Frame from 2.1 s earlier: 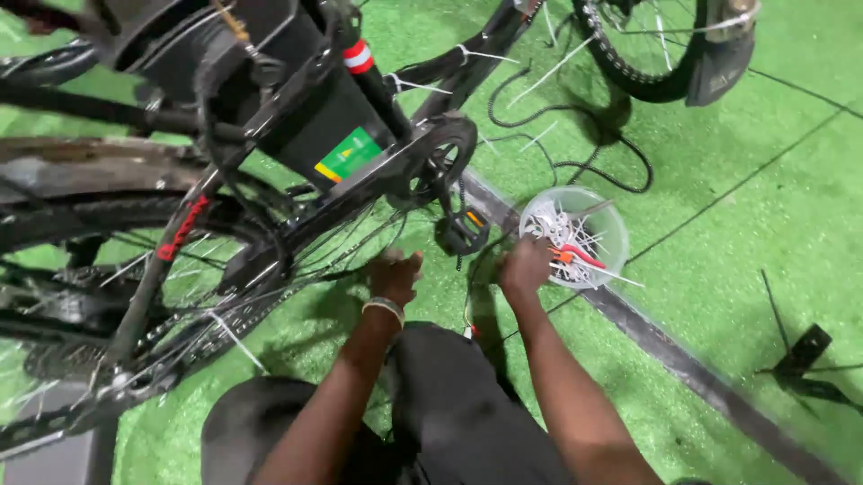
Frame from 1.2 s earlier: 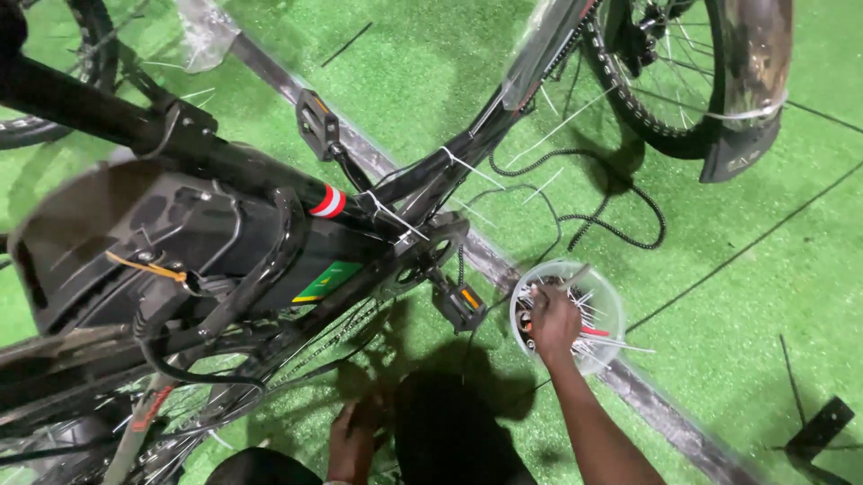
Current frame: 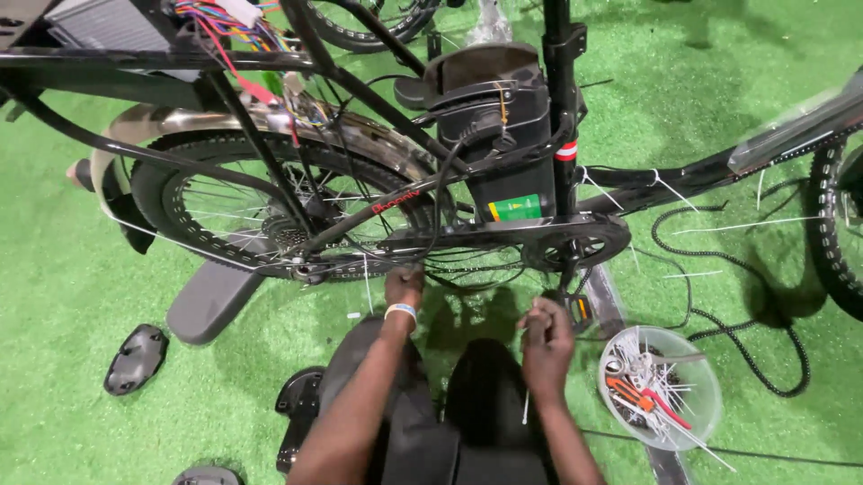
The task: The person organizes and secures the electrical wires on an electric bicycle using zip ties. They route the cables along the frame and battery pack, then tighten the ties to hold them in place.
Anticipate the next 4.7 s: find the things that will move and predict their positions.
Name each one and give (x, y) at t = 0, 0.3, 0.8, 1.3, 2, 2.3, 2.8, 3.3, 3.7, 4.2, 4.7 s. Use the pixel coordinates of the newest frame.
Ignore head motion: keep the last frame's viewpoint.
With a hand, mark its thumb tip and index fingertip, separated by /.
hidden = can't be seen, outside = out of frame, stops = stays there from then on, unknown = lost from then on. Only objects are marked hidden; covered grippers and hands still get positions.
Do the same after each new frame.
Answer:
white zip tie: (526, 384) (449, 361) (415, 328) (437, 311) (417, 332) (416, 283) (407, 303) (419, 275) (419, 285) (422, 285) (412, 258)
thin black cable: (438, 278) (432, 269) (412, 260) (422, 259) (423, 259) (415, 255) (405, 256) (407, 257) (407, 251) stops
left hand: (419, 266)/(415, 273) (421, 261)/(419, 259) (400, 264)/(399, 253) (411, 264)/(409, 265) (405, 259)/(413, 253) (398, 260)/(407, 259) (403, 262)/(404, 264) (411, 269)/(411, 270) (408, 264)/(412, 256) (404, 256)/(408, 251) (407, 255)/(412, 255)
right hand: (536, 313)/(533, 303) (454, 303)/(447, 298) (435, 270)/(437, 264) (459, 253)/(456, 262) (433, 285)/(426, 276) (417, 270)/(417, 262) (411, 266)/(413, 258) (417, 264)/(430, 264) (421, 270)/(429, 263) (428, 276)/(424, 273) (404, 243)/(407, 232)

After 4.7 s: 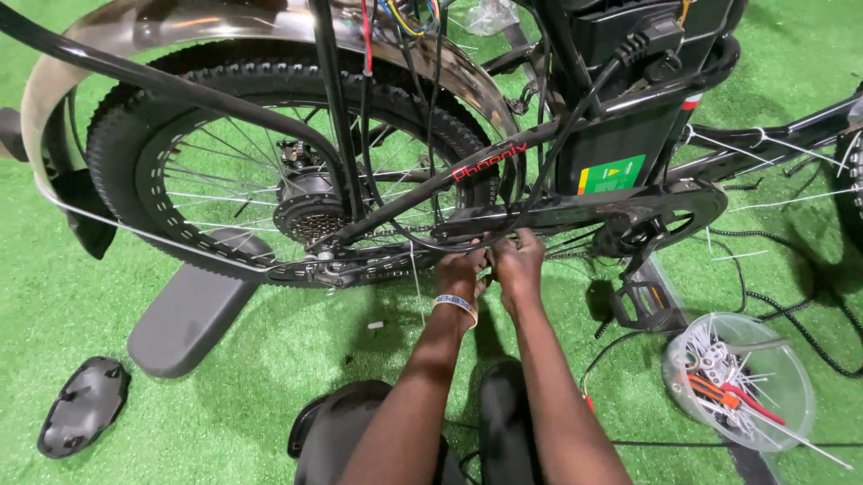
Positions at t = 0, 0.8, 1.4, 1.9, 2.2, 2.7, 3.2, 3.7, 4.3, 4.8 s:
white zip tie: (489, 252) (485, 248) (492, 247) (506, 257) (509, 261) (507, 262) (503, 258) stops
left hand: (477, 249)/(475, 250) (470, 249)/(472, 251) (473, 245)/(467, 244) (485, 242)/(483, 252) (492, 248)/(487, 250) (501, 263)/(493, 252) (501, 253)/(490, 250) (503, 249)/(488, 251) (495, 256)/(492, 256) (500, 267)/(500, 274)
right hand: (490, 232)/(493, 218) (501, 236)/(495, 239) (493, 242)/(497, 234) (499, 247)/(499, 244) (524, 264)/(516, 256) (513, 265)/(524, 254) (499, 261)/(511, 256) (502, 264)/(508, 262) (509, 266)/(505, 262) (514, 277)/(508, 278)

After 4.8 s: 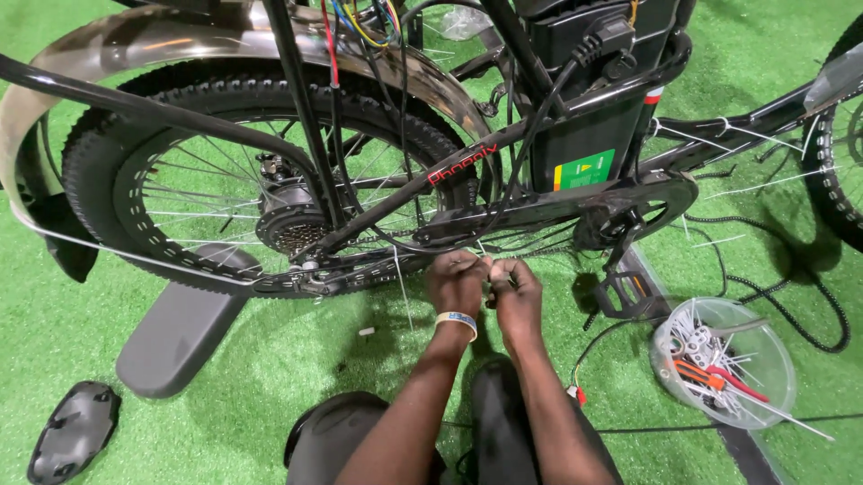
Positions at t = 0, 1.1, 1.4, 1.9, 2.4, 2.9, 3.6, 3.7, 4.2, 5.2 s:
left hand: (484, 261)/(484, 268) (476, 255)/(476, 249) (472, 246)/(470, 248) (462, 249)/(467, 252) (460, 251)/(471, 255) (475, 265)/(474, 263) (463, 255)/(463, 251) (459, 255)/(460, 248) (461, 257)/(459, 248) (472, 245)/(479, 249)
right hand: (498, 270)/(492, 271) (515, 234)/(480, 255) (502, 236)/(501, 249) (483, 242)/(486, 255) (487, 258)/(483, 259) (488, 266)/(475, 271) (491, 276)/(480, 285) (494, 275)/(482, 281) (504, 256)/(495, 262) (501, 242)/(488, 253)

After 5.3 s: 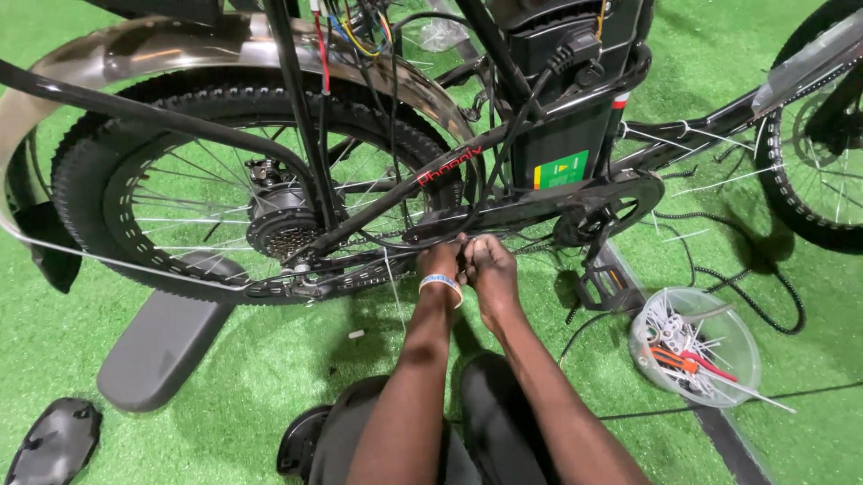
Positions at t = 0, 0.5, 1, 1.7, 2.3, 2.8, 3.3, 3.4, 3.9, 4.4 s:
white zip tie: (464, 244) (476, 264) stops
white zip tie: hidden hidden hidden (522, 292) (522, 287) (559, 284) (542, 286) (545, 283) (546, 279) (511, 271)
thin black cable: (448, 238) (451, 242) (477, 244) (464, 243) (466, 243) (474, 240) (475, 241) (474, 241) (478, 239) (470, 242)
left hand: (458, 244)/(461, 248) (459, 235)/(464, 241) (575, 303)/(570, 307) (491, 247)/(484, 247) (471, 241)/(477, 242) (483, 239)/(498, 239) (481, 241)/(499, 240) (480, 241)/(497, 241) (485, 237)/(505, 243) (495, 238)/(497, 237)
right hand: (480, 239)/(467, 253) (559, 273)/(545, 282) (664, 303)/(667, 302) (532, 253)/(529, 253) (524, 236)/(517, 244) (589, 286)/(574, 282) (566, 302)/(558, 295) (570, 303)/(563, 294) (574, 293)/(562, 284) (535, 288)/(524, 282)

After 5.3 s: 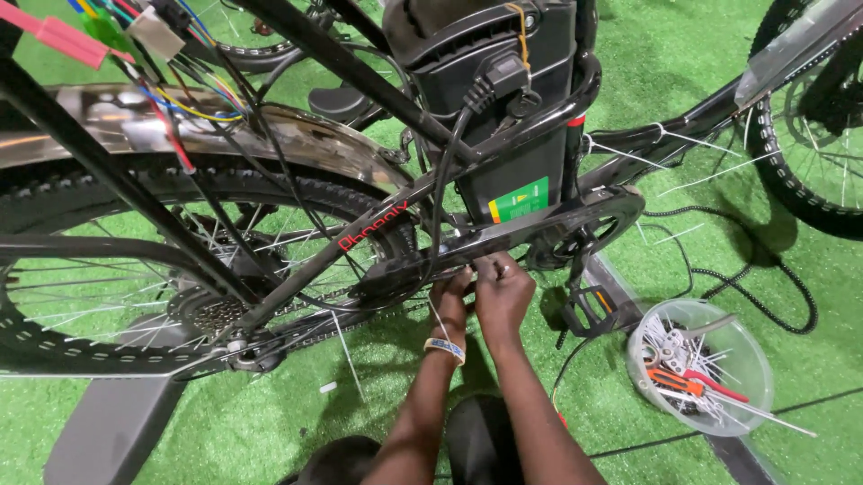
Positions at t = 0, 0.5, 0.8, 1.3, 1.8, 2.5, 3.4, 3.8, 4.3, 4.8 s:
white zip tie: (475, 267) (480, 269) (477, 274) (478, 275) (480, 282) (474, 275) (483, 287) (482, 283) (462, 262) (466, 260)
left hand: (471, 270)/(466, 268) (472, 268)/(465, 276) (474, 269)/(456, 275) (477, 271)/(464, 275) (482, 270)/(469, 275) (478, 263)/(462, 267) (466, 264)/(468, 279) (459, 264)/(459, 263) (455, 261)/(459, 273) (452, 262)/(453, 266)
right hand: (481, 259)/(475, 268) (492, 267)/(490, 270) (483, 279)/(480, 279) (488, 281)/(487, 278) (492, 299)/(489, 294) (487, 282)/(489, 274) (500, 303)/(501, 298) (502, 286)/(503, 296) (468, 261)/(465, 261) (473, 258)/(465, 254)

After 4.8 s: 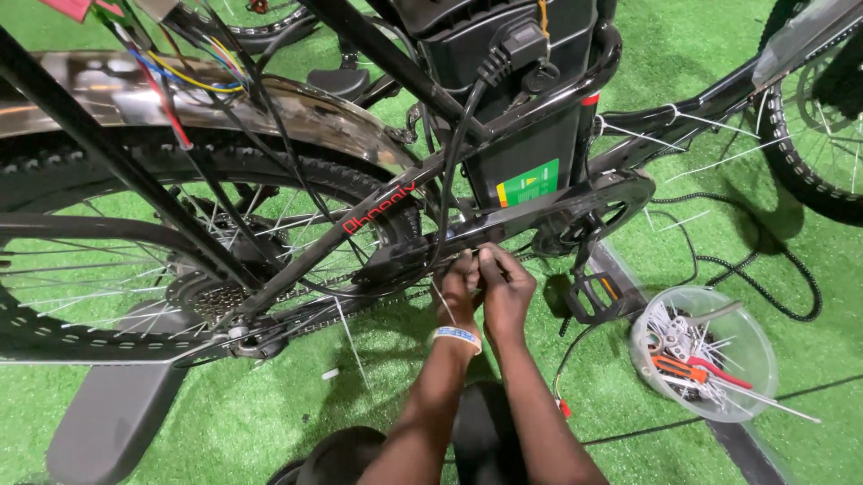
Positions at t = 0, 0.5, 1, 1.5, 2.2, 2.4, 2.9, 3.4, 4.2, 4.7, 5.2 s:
white zip tie: (476, 255) (482, 263) (489, 266) (491, 269) (489, 272) (489, 271) (487, 271) (487, 269) (490, 268) stops
left hand: (461, 257)/(462, 261) (473, 263)/(472, 270) (490, 256)/(477, 268) (492, 253)/(486, 265) (488, 258)/(480, 265) (490, 257)/(480, 265) (490, 255)/(481, 268) (489, 258)/(481, 270) (492, 265)/(489, 260) (495, 272)/(494, 278) (482, 263)/(492, 269)
right hand: (485, 253)/(476, 248) (493, 278)/(489, 266) (493, 280)/(516, 263) (493, 282)/(503, 279) (498, 281)/(508, 277) (489, 283)/(499, 280) (489, 282)/(496, 278) (486, 282)/(495, 277) (487, 285)/(493, 280) (501, 281)/(490, 294) (502, 284)/(494, 294)

